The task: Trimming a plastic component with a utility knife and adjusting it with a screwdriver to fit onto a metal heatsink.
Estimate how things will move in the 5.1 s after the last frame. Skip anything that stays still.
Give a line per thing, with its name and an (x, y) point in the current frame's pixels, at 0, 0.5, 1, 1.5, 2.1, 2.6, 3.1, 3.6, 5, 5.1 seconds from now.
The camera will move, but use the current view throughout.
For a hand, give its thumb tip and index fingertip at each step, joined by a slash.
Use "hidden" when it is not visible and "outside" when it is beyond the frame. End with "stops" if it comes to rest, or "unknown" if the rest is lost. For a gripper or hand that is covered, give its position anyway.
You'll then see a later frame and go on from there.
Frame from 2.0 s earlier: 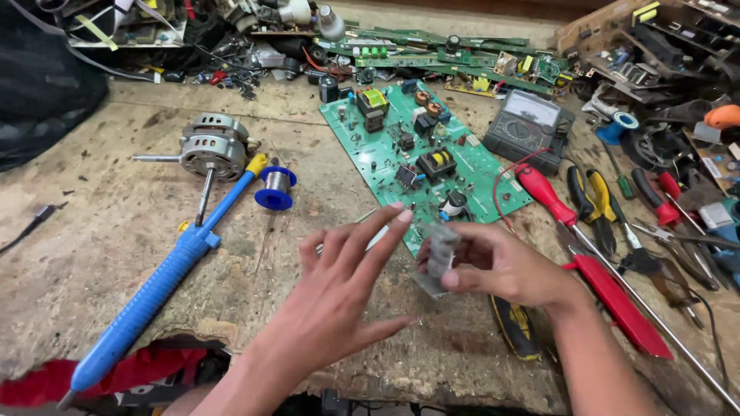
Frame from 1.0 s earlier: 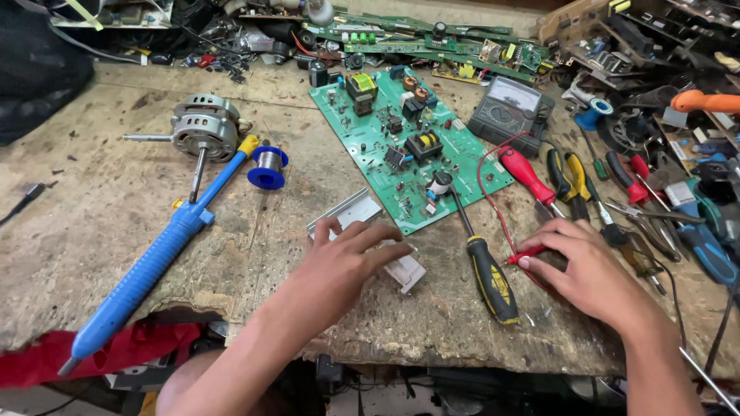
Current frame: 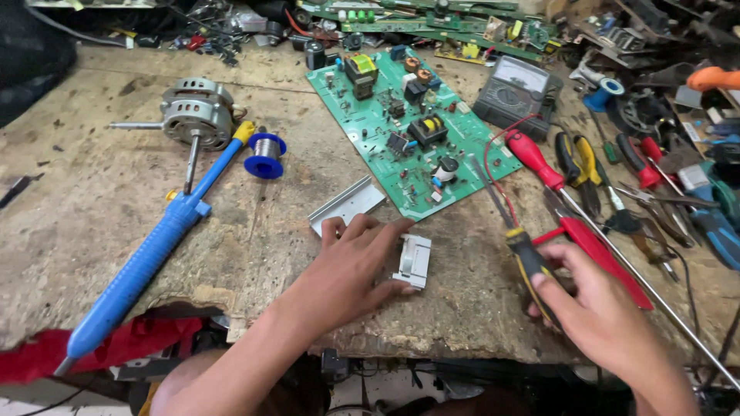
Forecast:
small finned aluminium heatsink: (413, 261) (409, 255) (414, 252) (413, 250) (417, 250) (419, 251) (416, 228) (431, 221) (390, 274) (390, 274)
black and yellow screwdriver: (527, 258) (505, 320) (502, 311) (488, 306) (494, 300) (497, 306) (579, 318) (544, 331) (513, 306) (521, 305)
left hand: (411, 289)/(408, 223) (399, 275)/(418, 218) (399, 278)/(426, 235) (397, 278)/(421, 234) (400, 279)/(417, 234) (405, 279)/(421, 232) (445, 253)/(403, 229) (402, 189)/(428, 241) (376, 326)/(395, 231) (380, 314)/(382, 244)
right hand: (538, 278)/(531, 266) (518, 347)/(512, 312) (518, 343)/(510, 308) (511, 331)/(495, 314) (517, 336)/(509, 298) (512, 327)/(505, 302) (602, 342)/(590, 316) (554, 358)/(552, 320) (524, 338)/(534, 308) (533, 339)/(543, 303)

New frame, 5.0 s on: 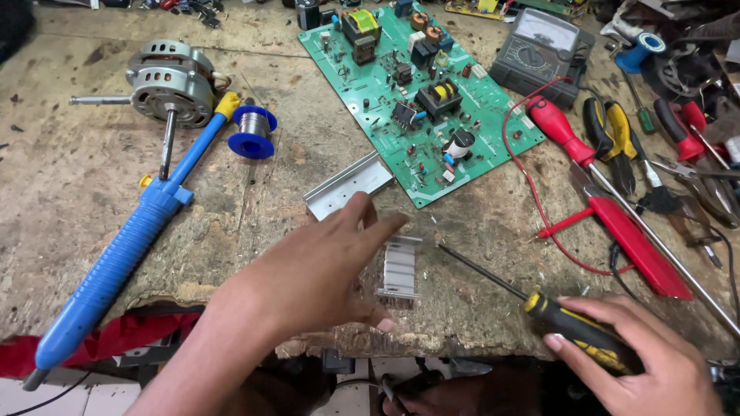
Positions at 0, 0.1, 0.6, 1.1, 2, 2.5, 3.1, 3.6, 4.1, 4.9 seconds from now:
small finned aluminium heatsink: (399, 269) (399, 268) (459, 273) (459, 270) (460, 258) (455, 262) stops
black and yellow screwdriver: (549, 312) (560, 311) (644, 309) (565, 235) (505, 272) (524, 340) (491, 328) (504, 308) (514, 317) (511, 337)
left hand: (383, 329)/(405, 219) (387, 313)/(389, 233) (456, 314)/(455, 239) (458, 312)/(455, 239) (458, 300)/(445, 238) (451, 303)/(442, 239) (458, 308)/(445, 241) (466, 311)/(442, 241) (461, 307)/(444, 239) (460, 304)/(444, 239)
right hand: (553, 340)/(566, 307) (563, 341)/(577, 301) outside/(738, 288) (653, 211)/(626, 258) (509, 316)/(533, 331) (537, 346)/(510, 385) (465, 380)/(510, 400) (531, 384)/(532, 385) (522, 376)/(539, 389) (512, 383)/(516, 402)

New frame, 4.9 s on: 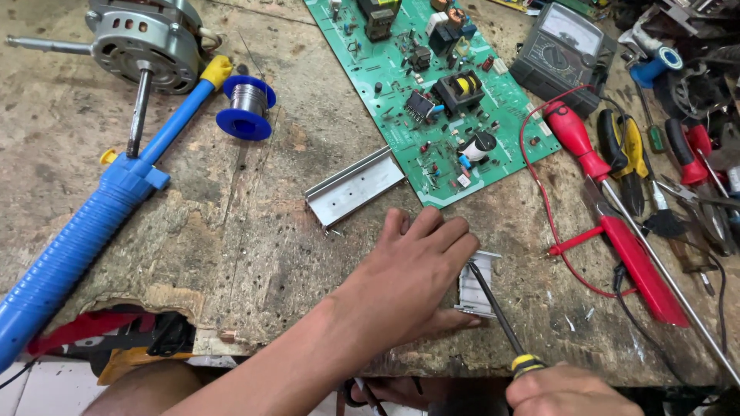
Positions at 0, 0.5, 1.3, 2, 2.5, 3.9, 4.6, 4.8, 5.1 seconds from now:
small finned aluminium heatsink: (476, 284) (478, 284) (488, 307) (490, 307) (544, 291) (500, 310) (498, 304) (498, 301) (504, 298)
black and yellow screwdriver: (530, 369) (507, 371) (702, 374) (640, 350) outside (634, 353) (627, 354) (639, 350) (654, 339)
left hand: (475, 328)/(465, 256) (479, 329)/(469, 259) (482, 352)/(472, 272) (485, 352)/(495, 276) (518, 335)/(540, 244) (475, 315)/(505, 273) (456, 325)/(505, 272) (459, 336)/(516, 262) (465, 327)/(519, 257)
right hand: outside outside outside outside outside outside outside outside (735, 386)/outside

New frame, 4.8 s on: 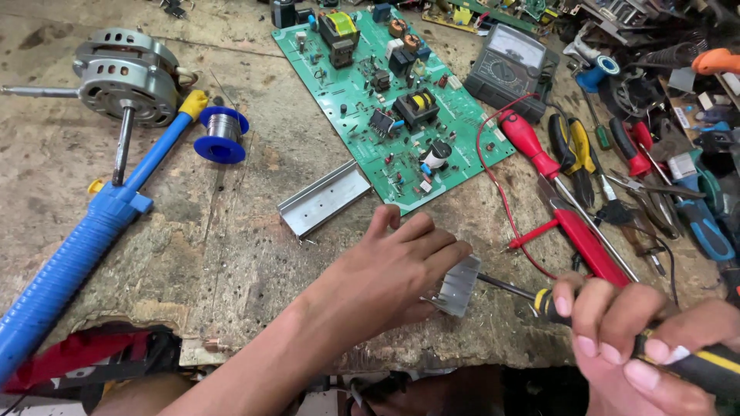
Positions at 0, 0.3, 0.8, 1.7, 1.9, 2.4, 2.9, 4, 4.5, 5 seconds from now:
small finned aluminium heatsink: (457, 285) (461, 283) (466, 282) (467, 274) (466, 279) (464, 280) (479, 295) (430, 257) (459, 273) (459, 285)
black and yellow screwdriver: (555, 306) (557, 298) (563, 315) (559, 333) (555, 335) (555, 331) (575, 322) (680, 270) (579, 294) (518, 275)
left hand: (427, 321)/(468, 249) (431, 313)/(471, 244) (438, 313)/(473, 244) (450, 312)/(466, 243) (446, 313)/(466, 245) (438, 312)/(467, 247) (442, 285)/(488, 258) (407, 298)/(429, 221) (443, 326)/(469, 223) (442, 317)/(463, 262)
right hand: (640, 377)/(660, 365) (625, 325)/(673, 309) (680, 345)/(708, 344) (662, 341)/(704, 362) (645, 366)/(693, 373) (653, 395)/(691, 391) (689, 370)/(708, 364) outside (729, 364)/(715, 315) (536, 313)/(560, 305)

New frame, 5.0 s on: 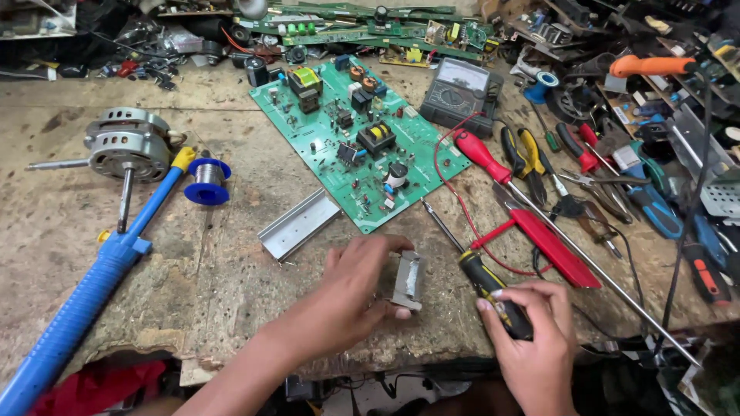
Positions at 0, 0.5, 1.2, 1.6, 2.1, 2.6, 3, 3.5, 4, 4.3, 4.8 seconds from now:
small finned aluminium heatsink: (407, 281) (394, 279) (392, 286) (383, 282) (382, 281) (385, 308) (390, 316) stops
black and yellow screwdriver: (479, 273) (499, 267) stops
red utility knife: (548, 243) (548, 243) (538, 233) (530, 225) (589, 184) (474, 364) (461, 361) (456, 353) (454, 361) stops
red multimeter probe: (493, 233) (493, 233) (493, 233) (493, 233) (516, 183) (504, 200) stops
left hand: (396, 310)/(408, 261) (377, 308)/(395, 241) (402, 325)/(396, 247) (377, 328)/(386, 247) (375, 319)/(393, 252) (366, 334)/(394, 284) (371, 343)/(398, 287) (372, 342)/(397, 285) (366, 334)/(398, 289) stops
right hand: (486, 301)/(504, 291) (535, 296)/(550, 274) (566, 266)/(568, 250) (540, 242)/(551, 227) (599, 219)/(604, 209) (499, 371)/(479, 342) (469, 382)/(465, 338) stops

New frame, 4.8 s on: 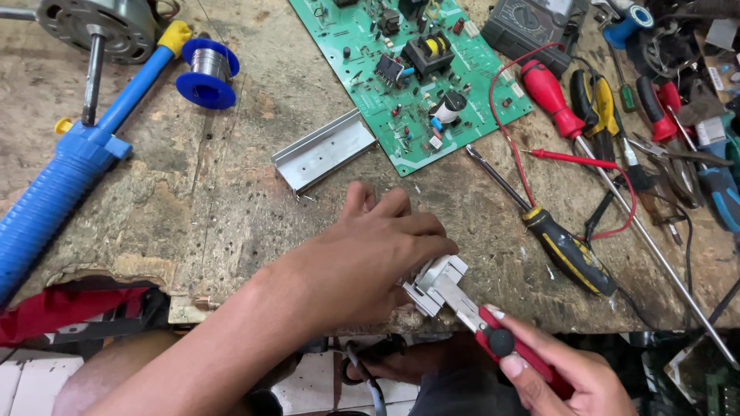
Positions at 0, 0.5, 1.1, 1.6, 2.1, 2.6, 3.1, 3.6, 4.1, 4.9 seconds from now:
small finned aluminium heatsink: (436, 283) (433, 285) (432, 286) (436, 285) (436, 285) (436, 284) (433, 285) (432, 284) (436, 287) (432, 245)
red utility knife: (497, 339) (509, 323) (504, 328) (505, 353) (514, 343) (505, 357) (505, 348) (499, 335) (493, 335) (549, 345)
left hand: (399, 296)/(450, 253) (400, 299)/(451, 252) (393, 292)/(450, 256) (394, 289)/(450, 254) (394, 287)/(452, 257) (386, 285)/(451, 254) (388, 290)/(451, 255) (383, 285)/(450, 254) (383, 283)/(453, 256) (426, 291)/(416, 210)
right hand: (511, 358)/(500, 310) (514, 351)/(508, 304) (511, 354)/(500, 308) (517, 366)/(509, 322) (521, 371)/(509, 326) (514, 379)/(503, 331) (516, 366)/(509, 322) (509, 361)/(504, 314) (505, 351)/(497, 304) (541, 368)/(535, 315)

